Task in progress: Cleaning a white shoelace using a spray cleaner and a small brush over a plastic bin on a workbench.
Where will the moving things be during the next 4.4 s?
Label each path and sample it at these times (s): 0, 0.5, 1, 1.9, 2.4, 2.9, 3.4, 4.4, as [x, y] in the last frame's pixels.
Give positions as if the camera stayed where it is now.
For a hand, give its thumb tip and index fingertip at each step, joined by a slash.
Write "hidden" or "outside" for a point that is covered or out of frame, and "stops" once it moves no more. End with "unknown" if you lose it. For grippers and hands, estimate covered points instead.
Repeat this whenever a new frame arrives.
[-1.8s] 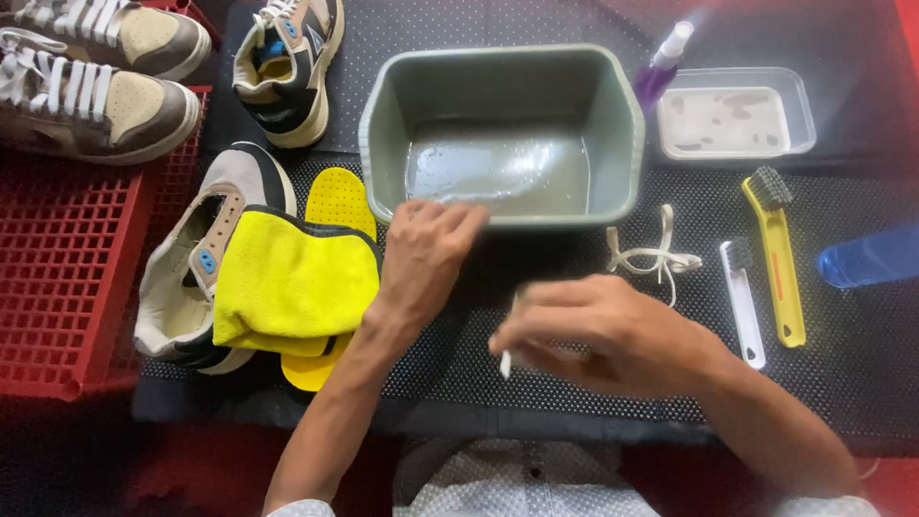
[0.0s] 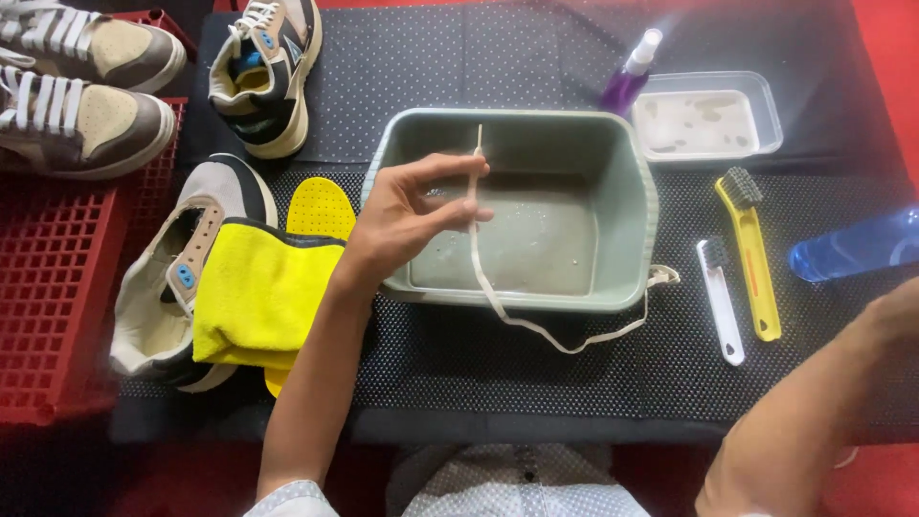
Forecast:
blue spray bottle: [862, 246] [843, 260] hidden [629, 260] [632, 249] stops
left hand: [480, 208]/[487, 159] [484, 232]/[498, 185] [502, 235]/[510, 163] [523, 269]/[525, 193] [535, 264]/[543, 190] [530, 263]/[541, 190] [530, 269]/[547, 196] [532, 278]/[553, 205]

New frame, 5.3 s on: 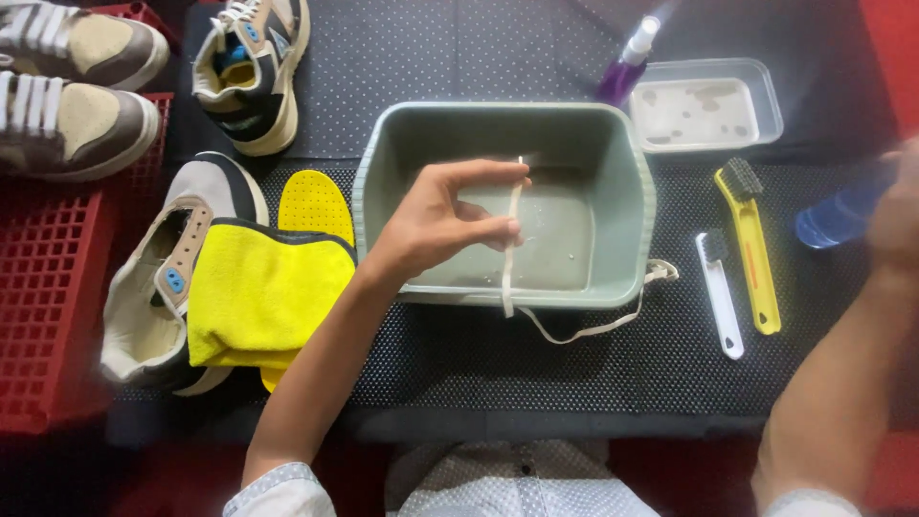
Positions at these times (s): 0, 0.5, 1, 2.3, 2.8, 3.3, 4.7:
white shoelace: [508, 309] [518, 302] [517, 292] [511, 302] stops
blue spray bottle: [748, 220] [881, 201] stops
yellow scrub brush: [751, 244] [751, 244] [751, 244] [789, 179] [639, 196] [642, 210] [645, 194]
left hand: [520, 232]/[530, 166] [528, 239]/[537, 166] [532, 233]/[541, 164] [531, 248]/[543, 169] stops

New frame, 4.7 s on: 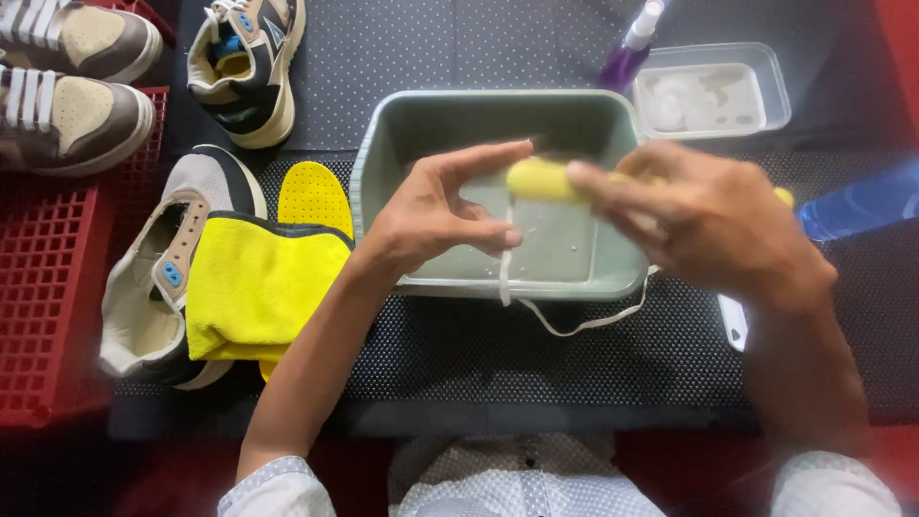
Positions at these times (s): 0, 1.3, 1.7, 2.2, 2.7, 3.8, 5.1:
yellow scrub brush: [635, 187] [633, 195] [626, 211] [630, 187] [641, 171] [636, 184] [639, 173]
left hand: [514, 243]/[527, 145] [517, 242]/[524, 134] [516, 245]/[525, 138] [518, 246]/[527, 137] [519, 243]/[526, 144] [518, 237]/[515, 166] [520, 261]/[542, 184]
right hand: [601, 214]/[573, 178] [601, 218]/[572, 185] [597, 232]/[566, 197] [593, 214]/[566, 181] [602, 195]/[579, 153] [601, 207]/[577, 173] [607, 206]/[577, 174]

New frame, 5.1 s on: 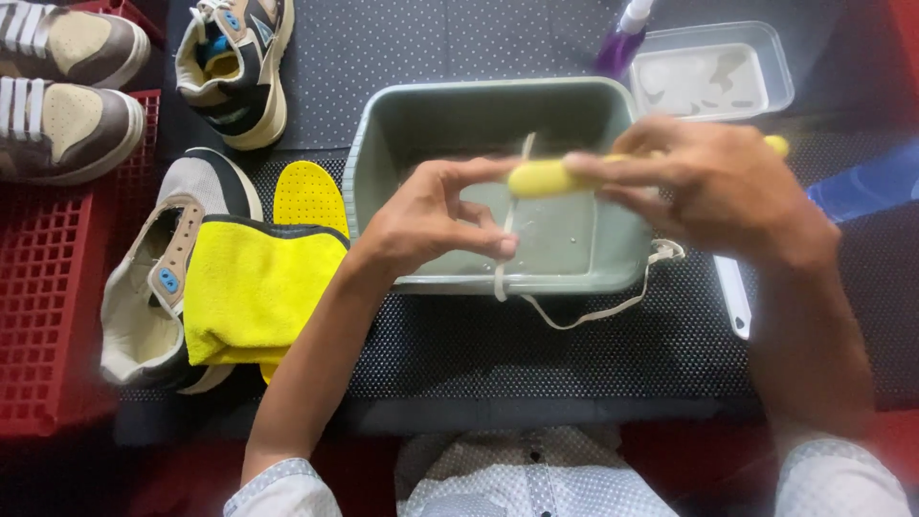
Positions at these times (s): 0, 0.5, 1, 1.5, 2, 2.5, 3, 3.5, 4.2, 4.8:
yellow scrub brush: [636, 162] [644, 151] [661, 136] [631, 177] [645, 153] [645, 157] [620, 203] [648, 146] [636, 178] [632, 200]
left hand: [515, 257]/[536, 177] [516, 246]/[526, 154] [518, 241]/[512, 186] [516, 254]/[534, 176] [516, 249]/[526, 153] [517, 244]/[521, 135] [513, 248]/[534, 165] [510, 248]/[527, 150] [513, 267]/[536, 164] [516, 265]/[530, 153]
right hand: [604, 197]/[572, 165] [609, 190]/[575, 157] [627, 163]/[600, 134] [610, 215]/[561, 189] [612, 188]/[581, 152] [614, 186]/[584, 148] [609, 234]/[562, 207] [625, 177]/[598, 135] [609, 188]/[583, 165] [605, 217]/[586, 189]

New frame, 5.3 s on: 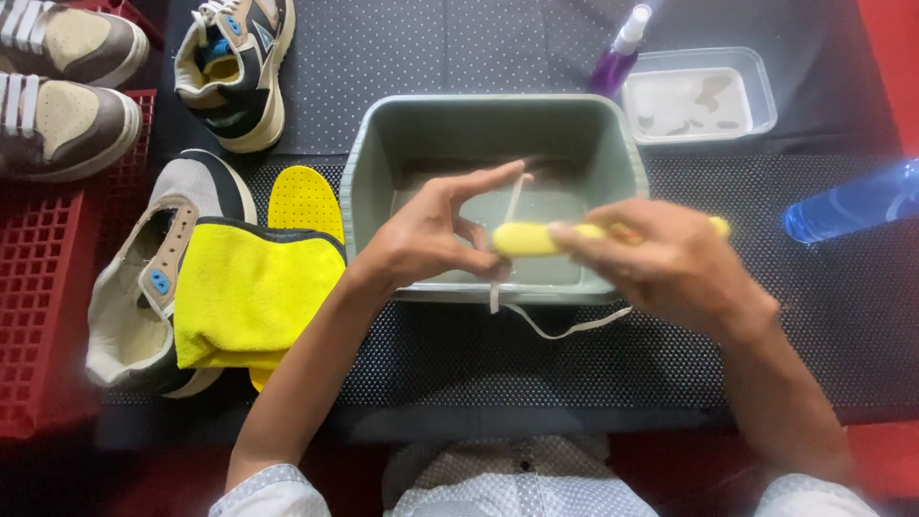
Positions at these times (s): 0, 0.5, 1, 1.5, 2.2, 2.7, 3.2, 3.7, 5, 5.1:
yellow scrub brush: [606, 234] [608, 230] [641, 192] [611, 197] [599, 179] [614, 223] [614, 194] [627, 180] [653, 184] [625, 221]
left hand: [510, 276]/[526, 168] [511, 274]/[525, 164] [519, 247]/[515, 211] [517, 253]/[513, 209] [520, 281]/[547, 197] [510, 263]/[525, 165] [510, 263]/[522, 167] [512, 263]/[522, 166] [512, 259]/[516, 157] [512, 258]/[516, 157]
right hand: [589, 244]/[565, 223] [587, 244]/[566, 220] [610, 204]/[606, 165] [554, 242]/[589, 208] [547, 193]/[566, 135] [591, 242]/[549, 206] [589, 225]/[553, 187] [593, 206]/[564, 165] [661, 219]/[635, 172] [607, 245]/[569, 206]

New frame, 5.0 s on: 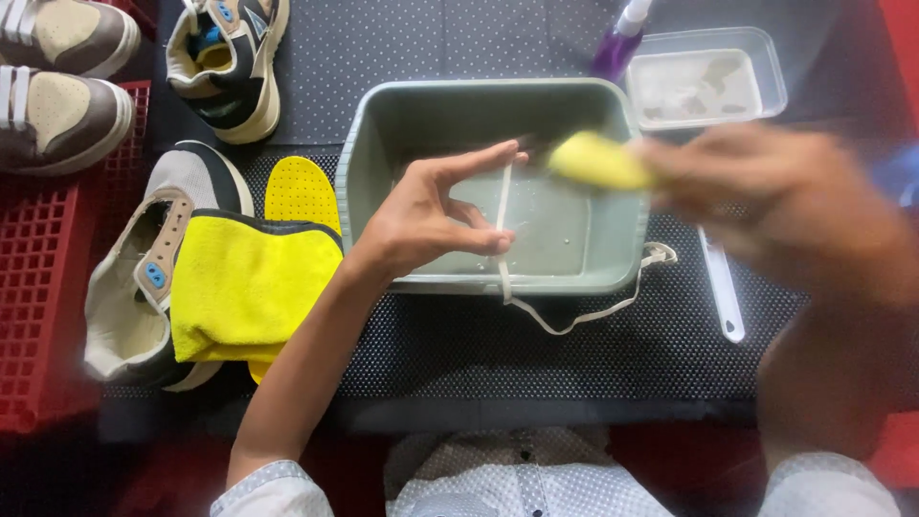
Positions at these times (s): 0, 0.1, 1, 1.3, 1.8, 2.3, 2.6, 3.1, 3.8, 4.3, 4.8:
white shoelace: [507, 296] [508, 297] [503, 297] [504, 298] [502, 296] [503, 297] [507, 293] [494, 293] [479, 299] [478, 303] [491, 302]
yellow scrub brush: [661, 169] [630, 208] [619, 174] [609, 201] [616, 180] [628, 165] [630, 165] [607, 188] [579, 181] [583, 177] [594, 221]
left hand: [512, 249]/[516, 143] [512, 248]/[516, 142] [508, 252]/[520, 152] [507, 249]/[516, 143] [508, 257]/[521, 151] [513, 251]/[524, 149] [491, 176]/[499, 130] [470, 155]/[456, 114] [466, 145]/[482, 151] [475, 152]/[492, 167] [463, 138]/[474, 155]
right hand: [668, 206]/[642, 157] [611, 234]/[572, 194] [583, 207]/[555, 171] [587, 226]/[550, 191] [587, 214]/[552, 179] [599, 191]/[569, 152] [600, 187]/[579, 133] [579, 220]/[544, 176] [563, 178]/[516, 155] [553, 203]/[527, 167] [583, 252]/[539, 228]

